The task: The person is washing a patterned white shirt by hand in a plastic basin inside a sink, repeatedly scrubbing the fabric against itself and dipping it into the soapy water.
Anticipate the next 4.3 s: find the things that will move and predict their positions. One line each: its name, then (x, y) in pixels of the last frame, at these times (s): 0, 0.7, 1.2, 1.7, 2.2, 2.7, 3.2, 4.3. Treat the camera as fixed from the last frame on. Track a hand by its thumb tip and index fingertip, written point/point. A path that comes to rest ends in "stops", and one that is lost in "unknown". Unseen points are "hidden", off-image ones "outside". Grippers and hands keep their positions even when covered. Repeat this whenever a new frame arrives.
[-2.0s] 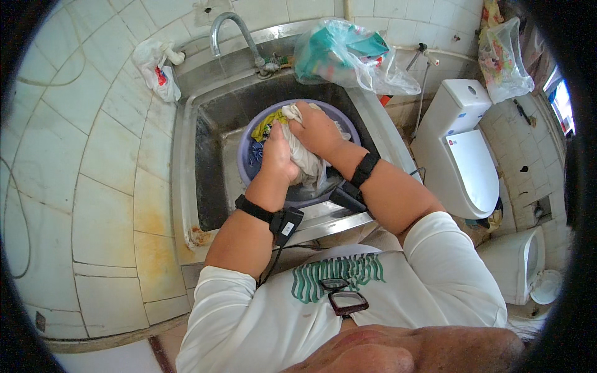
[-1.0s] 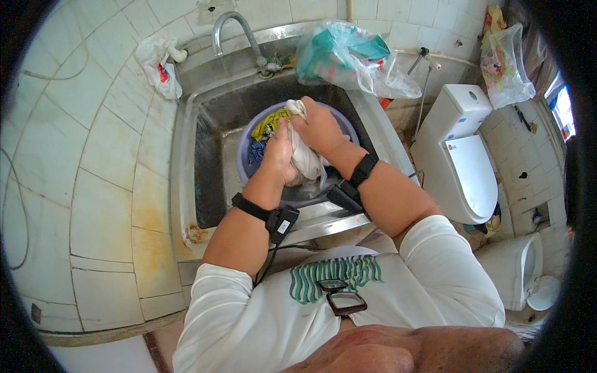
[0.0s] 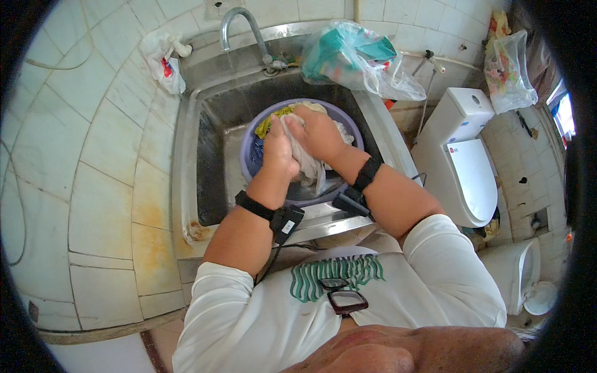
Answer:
wet white shirt: (306, 160) (305, 156) (305, 156) (305, 156) (308, 157) (288, 144) (294, 141) (312, 158)
left hand: (271, 115)/(295, 117) (274, 114)/(299, 116) (278, 114)/(301, 115) (281, 114)/(300, 115) (294, 114)/(306, 115) (257, 109)/(246, 111) (272, 124)/(254, 111) (291, 116)/(309, 118)
right hand: (287, 125)/(296, 122) (293, 118)/(300, 120) (293, 117)/(302, 118) (296, 115)/(303, 118) (298, 113)/(304, 116) (299, 128)/(297, 115) (307, 107)/(308, 99) (295, 115)/(304, 115)

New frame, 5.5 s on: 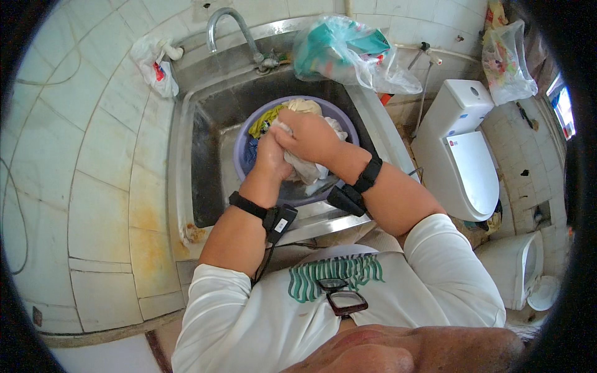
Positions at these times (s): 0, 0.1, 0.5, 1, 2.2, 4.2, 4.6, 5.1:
wet white shirt: (303, 165) (305, 168) (302, 163) (305, 166) (305, 152) (292, 138) (302, 140) (296, 160)
left hand: (279, 118)/(300, 116) (283, 117)/(304, 117) (279, 118)/(298, 117) (280, 117)/(299, 115) (284, 114)/(302, 113) (249, 112)/(253, 110) (283, 117)/(288, 119) (267, 111)/(284, 113)
right hand: (279, 127)/(289, 125) (280, 127)/(290, 125) (283, 124)/(292, 122) (281, 128)/(289, 124) (290, 112)/(298, 114) (309, 88)/(307, 93) (307, 90)/(305, 91) (271, 140)/(271, 127)

